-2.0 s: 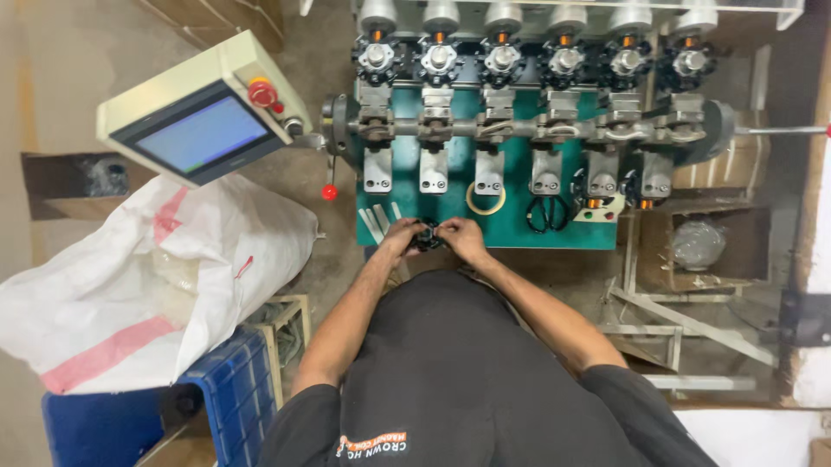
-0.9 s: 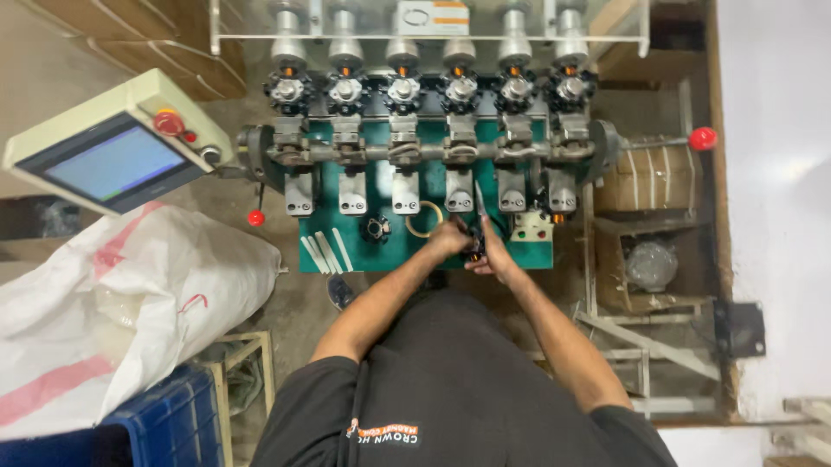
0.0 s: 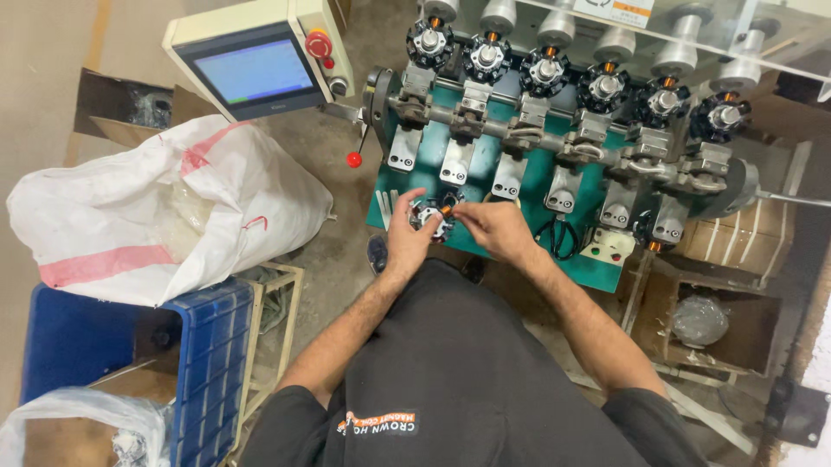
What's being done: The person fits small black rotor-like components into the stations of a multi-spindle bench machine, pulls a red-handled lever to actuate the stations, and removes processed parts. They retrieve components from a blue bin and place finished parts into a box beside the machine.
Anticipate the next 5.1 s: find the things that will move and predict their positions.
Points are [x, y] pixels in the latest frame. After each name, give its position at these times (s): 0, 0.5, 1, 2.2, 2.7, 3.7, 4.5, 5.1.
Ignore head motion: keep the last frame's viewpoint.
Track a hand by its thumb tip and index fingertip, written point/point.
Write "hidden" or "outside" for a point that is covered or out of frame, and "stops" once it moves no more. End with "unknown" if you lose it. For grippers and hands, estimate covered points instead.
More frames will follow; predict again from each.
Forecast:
black rotor with copper winding: [432, 218] [436, 207] [375, 207] [425, 224] [422, 258] [457, 204] stops
black rotor with copper winding: [658, 231] [658, 231] [658, 231] [658, 231] [658, 231] [658, 231] [578, 271] [470, 244]
strip of white tape: [395, 201] [395, 201] [395, 201] [439, 218] hidden hidden hidden hidden
left hand: [440, 216]/[428, 198] [441, 207]/[446, 200] [385, 210]/[385, 208] [420, 222]/[439, 212] [429, 253]/[449, 237] [570, 238]/[564, 228] [577, 283]/[590, 253] [464, 218]/[476, 228]
right hand: [459, 218]/[456, 210] [447, 223]/[446, 218] [415, 241]/[414, 246] [453, 211]/[459, 218] [435, 256]/[444, 250] [667, 267]/[657, 262] [571, 240]/[566, 264] [479, 222]/[474, 215]

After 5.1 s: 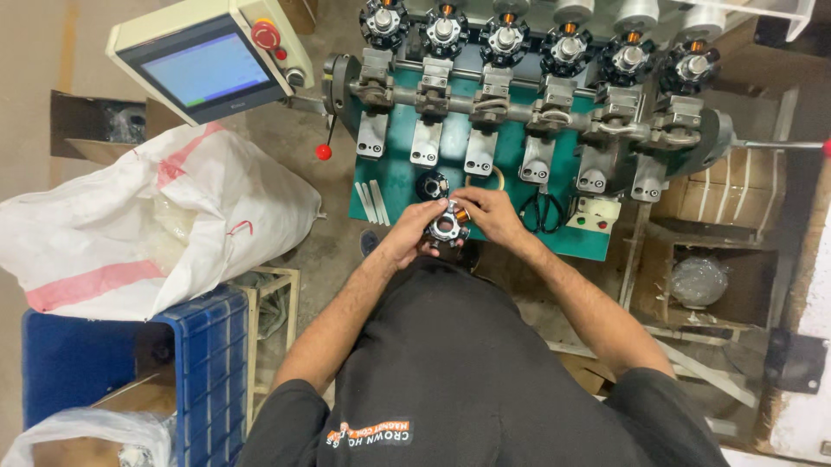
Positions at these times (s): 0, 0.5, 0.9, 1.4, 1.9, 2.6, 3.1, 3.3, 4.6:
black rotor with copper winding: [432, 188] [432, 188] [432, 188] [432, 188] [432, 188] [432, 188] [432, 188] [432, 188] outside
black rotor with copper winding: [432, 184] [432, 184] [432, 184] [432, 184] [432, 184] [432, 184] [432, 184] [432, 184] outside
black rotor with copper winding: [447, 226] [431, 210] [420, 194] [373, 191] [347, 235] [403, 194] [414, 234] [425, 220] outside
strip of white tape: [379, 202] [379, 202] [379, 202] [374, 203] [368, 204] [429, 183] hidden hidden hidden
left hand: [440, 200]/[455, 210] [423, 183]/[443, 194] [413, 178]/[424, 178] [380, 189]/[378, 181] [357, 243]/[346, 220] [405, 195]/[415, 173] [418, 237]/[435, 211] [435, 219]/[434, 205] [450, 211]/[446, 217]
right hand: [455, 202]/[450, 196] [449, 190]/[443, 182] [437, 181]/[433, 172] [406, 213]/[412, 226] [382, 204]/[380, 211] [435, 177]/[438, 177] [432, 246]/[436, 231] [435, 220]/[444, 217] outside

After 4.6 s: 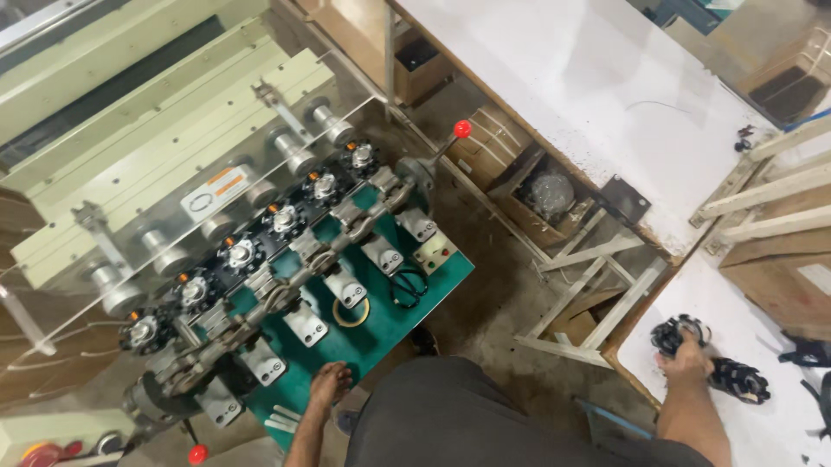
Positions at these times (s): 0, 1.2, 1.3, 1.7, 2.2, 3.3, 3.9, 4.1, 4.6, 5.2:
left hand: [346, 354]/[349, 360] outside outside outside outside outside outside outside outside outside
right hand: [680, 317]/[677, 325] [317, 387]/[320, 388] [314, 442]/[320, 442] outside outside outside outside outside outside outside

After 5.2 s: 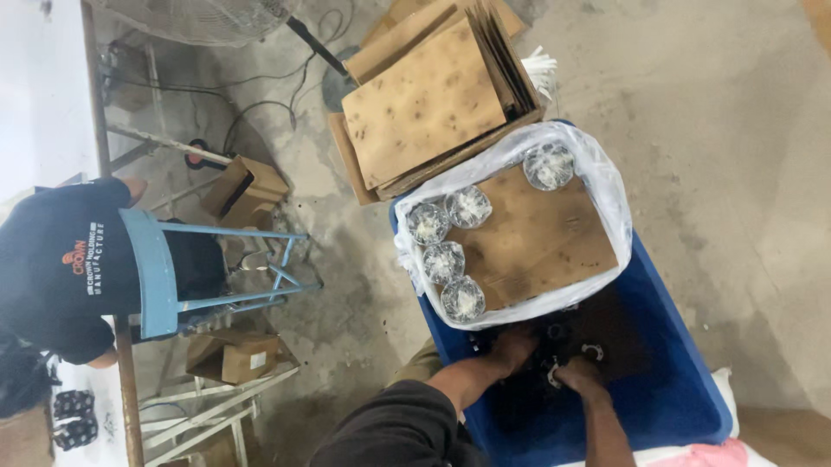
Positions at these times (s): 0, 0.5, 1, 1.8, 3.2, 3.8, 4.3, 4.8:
left hand: [542, 340]/[547, 330] [531, 346]/[543, 325] [570, 311]/[577, 293] [589, 353]/[585, 337] outside outside outside outside
right hand: [550, 370]/[560, 362] [535, 384]/[543, 382] [547, 416]/[557, 391] [560, 403]/[572, 390] outside outside outside outside

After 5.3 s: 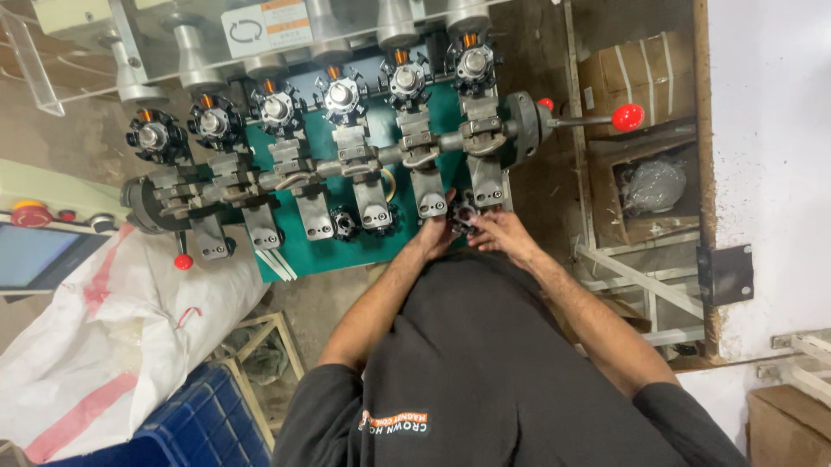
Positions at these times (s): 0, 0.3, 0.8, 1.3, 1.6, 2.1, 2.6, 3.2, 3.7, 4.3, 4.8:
black unwound rotor core: [465, 215] [474, 194] [488, 193] [478, 197] stops
black unwound rotor core: [378, 219] [378, 219] [378, 219] [371, 223] [422, 223] [429, 208] stops
black unwound rotor core: [378, 223] [378, 223] [378, 223] [378, 223] [378, 223] [378, 223] [362, 225] [389, 251] [377, 216] stops
black unwound rotor core: [343, 222] [343, 222] [343, 222] [343, 222] [343, 222] [343, 222] [343, 222] [343, 222] [343, 222] [343, 226] [342, 245]
left hand: [451, 186]/[472, 197] [450, 175]/[476, 170] [465, 160]/[505, 165] [393, 221]/[389, 190] [407, 191]/[415, 205] [411, 174]/[450, 173] [384, 222]/[367, 192] [399, 259]/[383, 226] [362, 183]/[403, 180] [365, 223]/[346, 200] [322, 221]/[347, 212]
right hand: [476, 220]/[472, 226] [485, 210]/[480, 208] [495, 208]/[488, 207] [460, 233]/[455, 231] [427, 233]/[432, 224] [447, 209]/[441, 205] [453, 237]/[446, 237] [404, 237]/[404, 244] [400, 221]/[394, 214] [398, 231]/[395, 232] [366, 244]/[368, 246]

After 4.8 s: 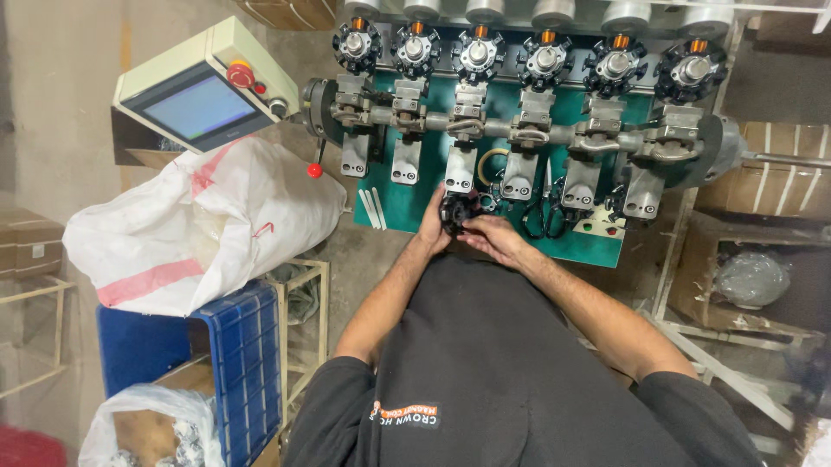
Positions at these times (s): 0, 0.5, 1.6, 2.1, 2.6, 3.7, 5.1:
black unwound rotor core: [456, 213] [460, 194] stops
black unwound rotor core: [487, 201] [487, 201] [486, 207] [439, 222] [409, 180] stops
black unwound rotor core: [487, 205] [487, 205] [487, 205] [487, 205] [487, 205] [451, 200] [364, 177]
left hand: [445, 184]/[470, 184] [448, 166]/[470, 170] [503, 219]/[499, 181] [431, 193]/[442, 200] [413, 158]/[447, 170] [476, 191]/[465, 181] [368, 151]/[401, 159]
right hand: [468, 222]/[468, 225] [472, 214]/[467, 215] [526, 244]/[522, 237] [457, 232]/[454, 233] [427, 203]/[426, 203] [494, 230]/[492, 228] [385, 201]/[380, 199]

